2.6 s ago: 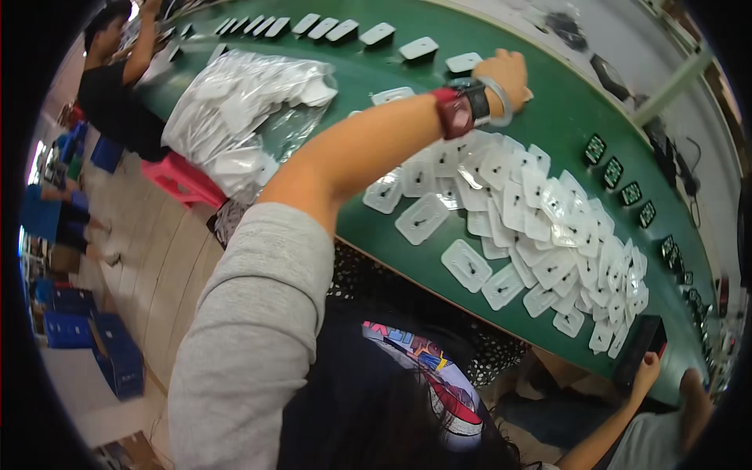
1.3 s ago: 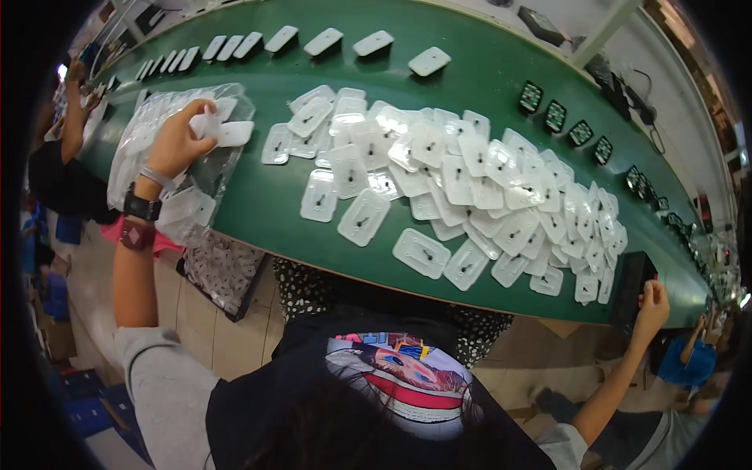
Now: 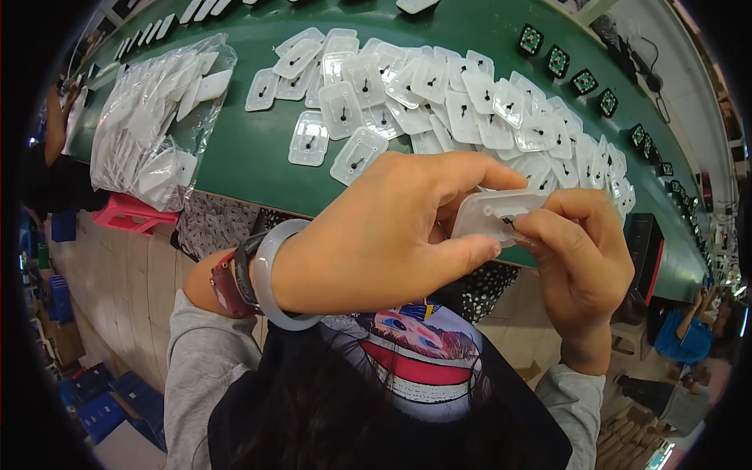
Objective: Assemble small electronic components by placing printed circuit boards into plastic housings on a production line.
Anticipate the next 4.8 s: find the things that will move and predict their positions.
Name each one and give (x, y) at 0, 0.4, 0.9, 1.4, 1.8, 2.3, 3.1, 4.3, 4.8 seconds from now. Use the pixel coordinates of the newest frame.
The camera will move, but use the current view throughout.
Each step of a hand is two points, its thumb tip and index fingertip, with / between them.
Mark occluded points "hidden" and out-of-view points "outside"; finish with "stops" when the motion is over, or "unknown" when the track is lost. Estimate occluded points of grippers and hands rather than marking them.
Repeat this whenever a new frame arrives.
translucent white plastic cover: (498, 217) (498, 222) (490, 232) (493, 237) (482, 245) (481, 238) (596, 237) (507, 231) (508, 239)
black housing with green circuit board: (530, 40) (530, 40) hidden hidden hidden hidden (524, 34) (467, 219) (486, 222)
small black rubber plug: (509, 221) (511, 226) (505, 233) (506, 237) (494, 243) (489, 236) (600, 244) (533, 243) (527, 251)
left hand: (462, 257)/(503, 192) (465, 260)/(503, 200) (477, 273)/(500, 209) (470, 273)/(495, 207) (459, 273)/(491, 216) (447, 266)/(490, 212) (522, 49)/(502, 37) (475, 277)/(506, 236) (464, 268)/(512, 222)
right hand: (521, 238)/(521, 225) (521, 243)/(519, 234) (517, 252)/(520, 235) (511, 252)/(505, 232) (492, 251)/(472, 231) (484, 248)/(472, 229) (619, 244)/(590, 209) (505, 287)/(510, 201) (496, 293)/(516, 214)

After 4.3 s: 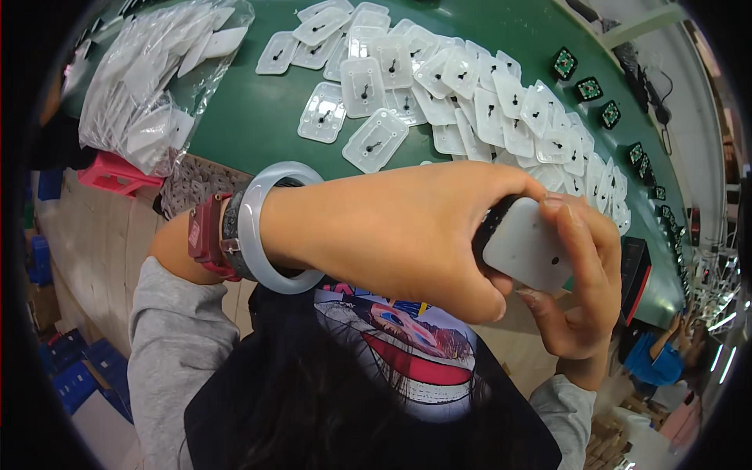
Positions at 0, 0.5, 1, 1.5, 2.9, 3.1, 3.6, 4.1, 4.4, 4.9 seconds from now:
translucent white plastic cover: (532, 246) (539, 255) (527, 258) (500, 245) (566, 195) (574, 199) (590, 194) (585, 188) (531, 18) (474, 4)
black housing with green circuit board: (499, 229) (514, 234) (535, 232) (509, 213) (586, 179) (591, 182) (596, 178) (601, 174) (528, 25) (474, 15)
small black rubber plug: (556, 261) (553, 270) (538, 274) (523, 263) hidden (576, 216) (594, 210) (584, 204) (535, 24) hidden
left hand: (503, 291)/(530, 251) (488, 279)/(537, 237) (492, 277)/(547, 207) (488, 266)/(521, 204) (555, 205)/(570, 164) (561, 208)/(573, 169) (588, 207)/(584, 167) (575, 195)/(584, 159) (526, 20)/(519, 19) (457, 5)/(440, 4)
right hand: (519, 300)/(544, 217) (509, 305)/(554, 233) (535, 288)/(583, 192) (485, 290)/(542, 222) (564, 223)/(578, 175) (572, 226)/(584, 175) (597, 225)/(594, 175) (581, 213)/(589, 164) (586, 221)/(601, 173) (623, 289)/(624, 286)

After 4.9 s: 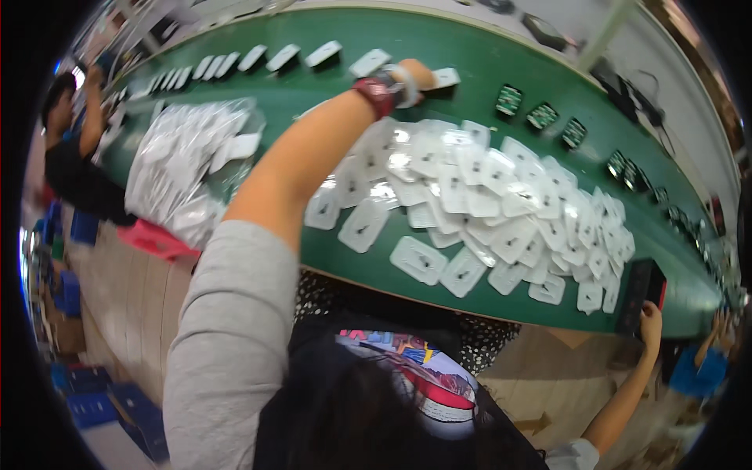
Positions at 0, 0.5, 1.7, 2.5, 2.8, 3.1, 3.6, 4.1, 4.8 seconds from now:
translucent white plastic cover: (438, 79) (408, 80) stops
black housing with green circuit board: (439, 90) (414, 96) stops
translucent white plastic cover: (241, 146) (241, 146) (482, 275) (478, 274) (475, 278) (467, 290) (462, 300) (469, 312) (488, 278)
small black rubber plug: hidden hidden (480, 278) (480, 287) (473, 290) (466, 298) (464, 298) (470, 310) (487, 281)
left hand: (425, 83)/(413, 84) (281, 137)/(303, 114) (442, 294)/(464, 274) (464, 317)/(481, 219) (453, 318)/(473, 221) (452, 324)/(462, 239) (455, 327)/(459, 246) (451, 339)/(463, 258) (467, 299)/(487, 235)
right hand: (639, 310)/(640, 307) (644, 308)/(645, 305) (494, 295)/(495, 286) (486, 302)/(487, 292) (480, 302)/(478, 293) (476, 309)/(473, 298) (474, 316)/(470, 305) (477, 330)/(467, 315) (484, 300)/(493, 256)

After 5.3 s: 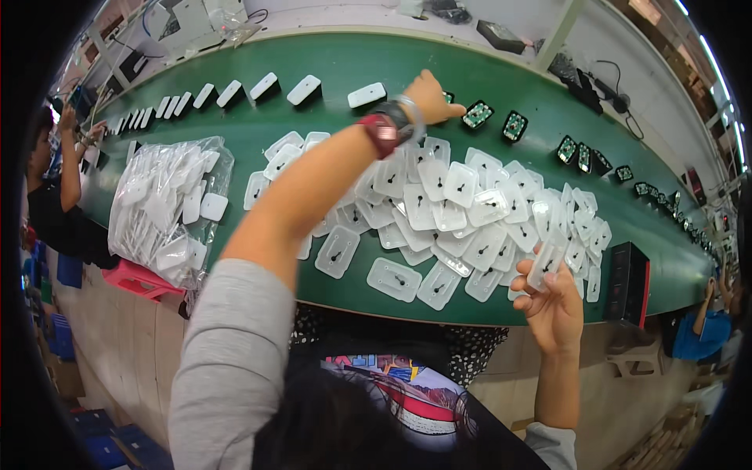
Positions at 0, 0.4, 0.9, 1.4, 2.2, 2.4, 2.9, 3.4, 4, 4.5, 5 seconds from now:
translucent white plastic cover: (367, 95) (369, 93) (372, 91) (371, 91) (367, 90) (366, 91) (363, 96) (367, 95) (341, 89) stops
black housing with green circuit board: (369, 106) (372, 104) (375, 103) (375, 103) (368, 103) (367, 103) (363, 110) (369, 107) (343, 100) stops
black housing with green circuit board: (447, 100) (447, 100) (447, 100) (447, 100) (447, 100) (447, 100) (447, 100) (432, 104) (421, 97) (375, 161) (356, 193)
translucent white plastic cover: (546, 263) (562, 307) (546, 307) (542, 297) (380, 75) (378, 74) (378, 82) (423, 83) (415, 82) (370, 150) (342, 188)
small black rubber plug: (546, 270) (559, 316) (547, 319) (548, 314) hidden hidden hidden hidden hidden hidden hidden
left hand: (458, 112)/(427, 86) (395, 99)/(387, 77) (365, 105)/(370, 87) (364, 103)/(377, 87) (362, 103)/(372, 85) (361, 101)/(368, 82) (364, 106)/(370, 95) (358, 100)/(362, 91) (359, 97)/(357, 75) (370, 187)/(401, 140) (371, 211)/(396, 164)
right hand: (552, 275)/(536, 244) (587, 294)/(558, 269) (580, 290)/(542, 271) (574, 286)/(537, 275) (382, 105)/(385, 87) (380, 105)/(383, 87) (381, 111)/(378, 87) (446, 105)/(420, 77) (437, 116)/(422, 89) (392, 184)/(395, 130) (364, 216)/(381, 153)

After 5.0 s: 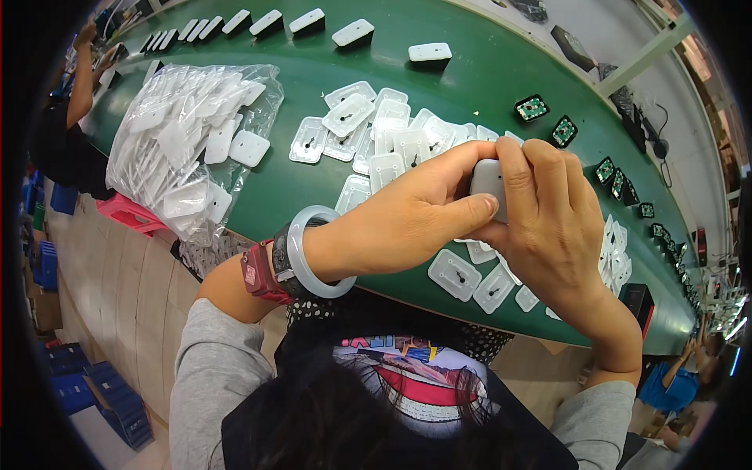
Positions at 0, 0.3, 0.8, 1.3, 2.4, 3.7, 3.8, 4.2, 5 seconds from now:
black housing with green circuit board: (475, 186) (473, 195) (468, 196) (492, 198) (454, 80) (447, 77) stops
translucent white plastic cover: (493, 188) (493, 196) (492, 200) (499, 215) (452, 70) (446, 65) stops
left hand: (484, 211)/(510, 162) (485, 210)/(512, 175) (481, 213)/(503, 175) (495, 226)/(511, 182) (488, 100)/(479, 92) outside outside unknown
right hand: (464, 210)/(504, 147) (454, 217)/(499, 147) (467, 223)/(495, 162) (520, 234)/(518, 183) (627, 294)/(636, 280) (628, 303)/(627, 304) (625, 317)/(624, 318) (632, 304)/(630, 304) (639, 310)/(639, 304)

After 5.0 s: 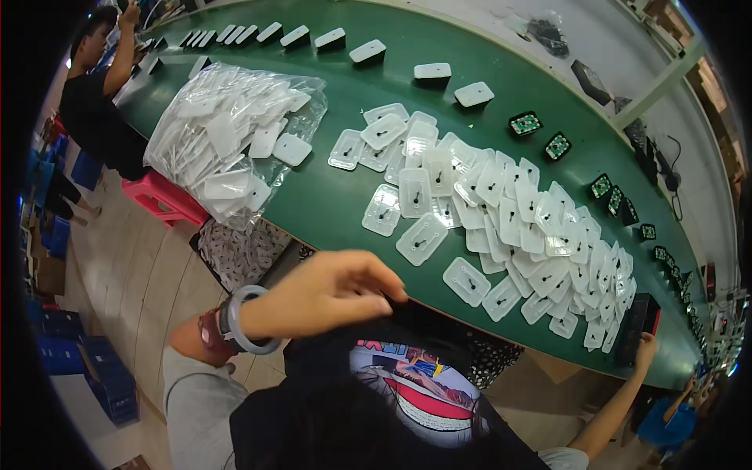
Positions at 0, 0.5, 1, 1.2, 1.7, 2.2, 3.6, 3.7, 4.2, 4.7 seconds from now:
translucent white plastic cover: (291, 149) (305, 128) (321, 108) (474, 241) (509, 281) (501, 284) (492, 297) (492, 298) (499, 289) (564, 288)
black housing with green circuit board: (525, 123) (525, 123) (525, 123) (525, 123) (525, 123) (525, 123) (525, 123) (525, 123) (525, 123) (514, 111)
small black rubber plug: hidden hidden hidden hidden (539, 266) (543, 283) (501, 302) (500, 302) (505, 295) (565, 294)
left hand: (377, 302)/(394, 287) (290, 132)/(308, 120) (323, 108)/(330, 70) (474, 232)/(492, 218) (518, 275)/(525, 271) (487, 295)/(512, 261) (479, 305)/(500, 258) (480, 306)/(500, 259) (493, 292)/(506, 254) (512, 126)/(504, 109)
right hand: (644, 340)/(645, 334) (657, 333)/(660, 326) (614, 256)/(620, 245) (579, 251)/(586, 239) (538, 272)/(543, 253) (535, 297)/(542, 282) (507, 326)/(511, 309) (508, 325)/(505, 310) (526, 306)/(550, 265) (583, 281)/(551, 259)

